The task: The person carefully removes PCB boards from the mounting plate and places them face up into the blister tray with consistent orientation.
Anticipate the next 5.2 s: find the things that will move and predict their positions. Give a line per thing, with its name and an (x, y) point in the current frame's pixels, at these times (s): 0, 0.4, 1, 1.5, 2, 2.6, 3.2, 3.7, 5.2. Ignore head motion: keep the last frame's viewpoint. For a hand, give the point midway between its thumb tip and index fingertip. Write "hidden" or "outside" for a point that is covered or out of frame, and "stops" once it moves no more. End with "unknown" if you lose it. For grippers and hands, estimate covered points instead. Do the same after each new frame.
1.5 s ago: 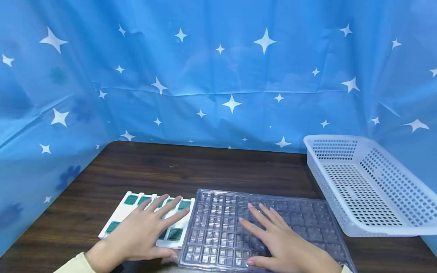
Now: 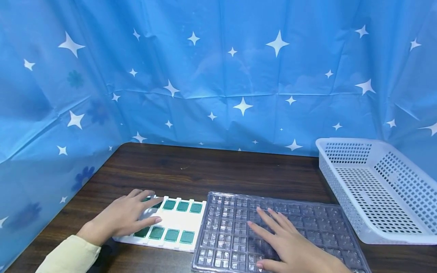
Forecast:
right hand: (237, 228) (230, 225) (224, 224) (213, 218) (197, 212) (184, 202) (179, 200) (174, 197) (180, 199)

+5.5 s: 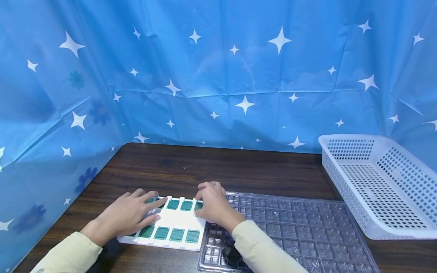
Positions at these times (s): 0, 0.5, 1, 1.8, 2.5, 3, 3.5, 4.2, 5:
small green square PCB board: (199, 206) (198, 206) (198, 207) (198, 206) (197, 203) (194, 197) (189, 196) (203, 196) (220, 192)
right hand: (186, 200) (186, 200) (193, 205) (190, 201) (187, 198) (183, 192) (179, 191) (191, 189) (207, 187)

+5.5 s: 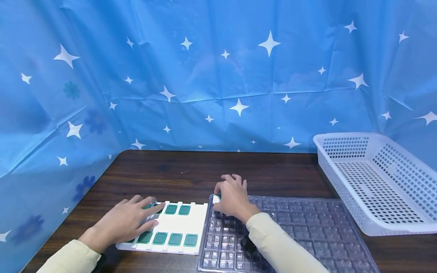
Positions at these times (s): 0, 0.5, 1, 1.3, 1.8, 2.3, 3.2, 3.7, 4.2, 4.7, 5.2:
right hand: (204, 194) (205, 194) (205, 195) (195, 192) (174, 204) (171, 218) (179, 232) stops

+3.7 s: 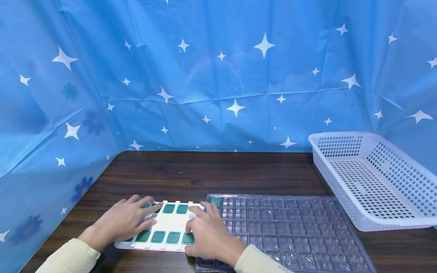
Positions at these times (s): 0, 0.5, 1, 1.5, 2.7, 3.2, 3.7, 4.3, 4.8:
small green square PCB board: (188, 239) (187, 238) (187, 238) (188, 238) (194, 227) (197, 224) (209, 213) (219, 207) (224, 202)
right hand: (179, 230) (179, 229) (180, 229) (180, 228) (185, 220) (189, 217) (199, 207) (207, 201) (211, 196)

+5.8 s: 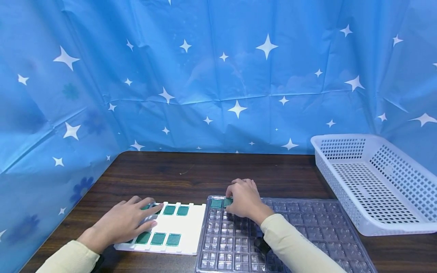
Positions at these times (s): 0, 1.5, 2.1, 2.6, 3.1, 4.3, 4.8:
right hand: (214, 196) (204, 200) (199, 202) (193, 202) (189, 203) (177, 204) (174, 205)

